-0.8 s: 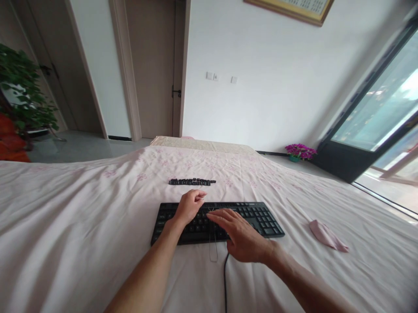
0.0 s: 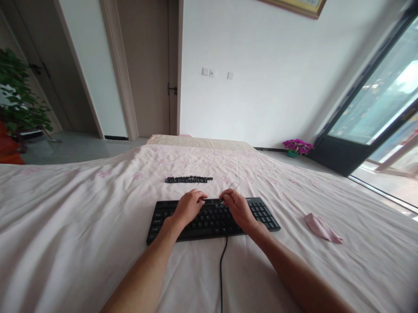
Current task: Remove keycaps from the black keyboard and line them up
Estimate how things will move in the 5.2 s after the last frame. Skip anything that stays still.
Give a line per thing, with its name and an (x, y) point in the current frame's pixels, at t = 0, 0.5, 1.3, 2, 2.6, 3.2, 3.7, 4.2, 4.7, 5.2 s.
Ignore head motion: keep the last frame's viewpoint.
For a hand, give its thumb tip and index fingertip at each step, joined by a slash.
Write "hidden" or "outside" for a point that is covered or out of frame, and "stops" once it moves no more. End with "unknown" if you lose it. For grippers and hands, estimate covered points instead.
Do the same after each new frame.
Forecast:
wire keycap puller: (227, 197) (223, 198) (222, 206) (206, 231) (207, 230) (207, 230) (207, 230) (207, 230) (225, 213) (230, 199)
small black keycap: hidden hidden (219, 207) (206, 198) (209, 190) (210, 181) stops
left hand: (202, 201)/(209, 198) (207, 204)/(212, 201) (219, 206)/(220, 206) (206, 201)/(207, 188) (205, 200)/(205, 183) (205, 200)/(207, 189) (205, 200)/(207, 189) (205, 200)/(208, 191) (205, 201)/(210, 195) (208, 204)/(214, 201)
right hand: (225, 195)/(221, 198) (223, 197)/(218, 201) (227, 202)/(220, 203) (222, 214)/(207, 210) (212, 189)/(210, 190) (213, 179)/(212, 180) (212, 179)/(212, 179) (220, 217)/(204, 206) (227, 210)/(221, 207) (229, 196)/(224, 199)

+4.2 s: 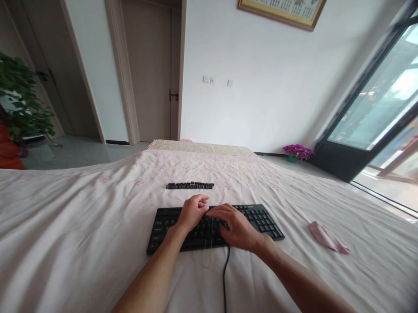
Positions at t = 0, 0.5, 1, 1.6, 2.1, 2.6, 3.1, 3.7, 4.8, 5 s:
wire keycap puller: (209, 239) (227, 222) (232, 207) (228, 206) (229, 208) (227, 212) (219, 229) (219, 241) stops
small black keycap: hidden hidden hidden hidden hidden (221, 211) (207, 206) (213, 197) (214, 187) (214, 188)
left hand: (207, 207)/(209, 198) (207, 208)/(212, 202) (210, 212)/(216, 208) (211, 214)/(216, 210) (230, 214)/(227, 214) (223, 214)/(227, 207) (208, 209)/(207, 197) (208, 206)/(206, 193) (208, 206)/(209, 201) (208, 206)/(210, 202)
right hand: (223, 226)/(206, 215) (230, 219)/(223, 216) (231, 203)/(226, 207) (229, 206)/(225, 211) (233, 207)/(228, 211) (234, 213)/(225, 211) (228, 223)/(212, 221) (216, 196)/(213, 195) (220, 186)/(216, 185) (233, 228)/(211, 218)

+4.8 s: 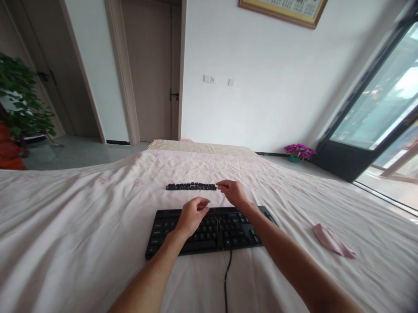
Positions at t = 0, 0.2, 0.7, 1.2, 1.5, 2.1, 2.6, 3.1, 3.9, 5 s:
wire keycap puller: (221, 243) (221, 243) (232, 243) (246, 204) (241, 204) (240, 205) (237, 201) (241, 207) stops
left hand: (208, 208)/(210, 202) (209, 208)/(210, 203) (209, 209)/(211, 205) (210, 210)/(212, 205) (210, 210)/(212, 205) (209, 210)/(212, 206) (207, 211)/(212, 208) (210, 214)/(215, 214) (233, 212)/(230, 215) (236, 215)/(232, 213)
right hand: (221, 187)/(217, 185) (235, 231)/(212, 220) (235, 239)/(226, 237) (243, 204)/(241, 203) (238, 204)/(236, 201) (238, 205)/(236, 204) (236, 202)/(234, 201) (239, 206)/(238, 204) (241, 207)/(239, 205) (237, 208)/(236, 207)

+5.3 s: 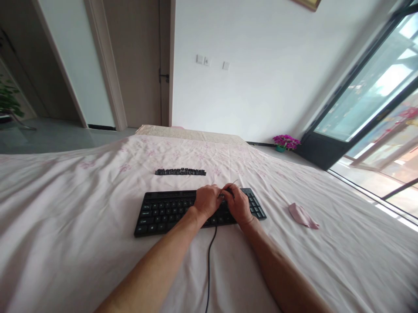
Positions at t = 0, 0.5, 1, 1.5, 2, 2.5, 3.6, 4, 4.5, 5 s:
right hand: (224, 191)/(224, 189) (225, 191)/(224, 188) (225, 191)/(224, 189) (224, 192)/(225, 192) (222, 187)/(223, 189) (226, 190)/(225, 190) (223, 193)/(222, 192) (225, 192)/(223, 192) (232, 185)/(229, 187) (223, 185)/(225, 187)

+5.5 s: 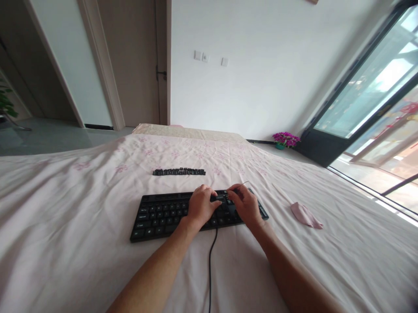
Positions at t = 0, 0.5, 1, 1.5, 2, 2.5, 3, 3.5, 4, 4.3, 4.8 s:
wire keycap puller: (235, 190) (232, 185) (225, 187) (228, 187) (228, 189) (231, 189) (239, 186) (229, 179) (224, 172) (223, 171) (219, 165)
wide black keycap: hidden hidden hidden hidden hidden (220, 195) (210, 191) (213, 179) (212, 174) (209, 173) (206, 172)
left hand: (220, 202)/(216, 196) (218, 203)/(216, 196) (218, 202)/(215, 196) (219, 201)/(217, 195) (223, 196)/(222, 196) (222, 196)/(223, 193) (212, 196)/(214, 183) (186, 192)/(189, 177) (142, 187)/(143, 183) (142, 188)/(145, 186) (142, 190)/(146, 187)
right hand: (231, 191)/(230, 191) (225, 188)/(226, 188) (221, 188)/(222, 189) (224, 190)/(223, 188) (223, 190)/(224, 188) (226, 189)/(226, 187) (237, 185)/(230, 182) (217, 179)/(216, 179) (216, 172)/(214, 172) (214, 172)/(213, 171) (215, 161)/(210, 169)

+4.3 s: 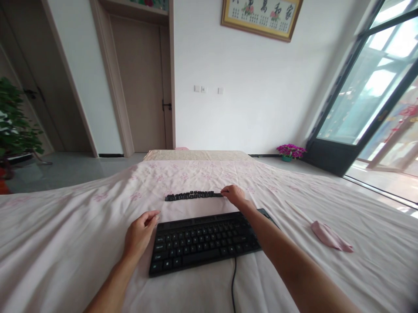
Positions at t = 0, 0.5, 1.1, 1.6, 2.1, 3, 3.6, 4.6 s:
wire keycap puller: (233, 192) (228, 188) (170, 228) (157, 233) (160, 224) (164, 231) (166, 233) (152, 250)
medium black keycap: hidden hidden hidden hidden (155, 239) (154, 236) (153, 229) (140, 201)
left hand: (157, 216)/(158, 213) (157, 218)/(160, 215) (146, 235)/(154, 229) (148, 236)/(155, 232) (158, 244)/(159, 239) (157, 239)/(161, 234) (151, 232)/(150, 225) (139, 204)/(138, 202)
right hand: (224, 193)/(222, 192) (224, 184)/(219, 191) (167, 226)/(170, 221) (153, 236)/(154, 234) (153, 234)/(151, 233) (158, 234)/(155, 233) (160, 232)/(153, 231) (156, 245)/(143, 246)

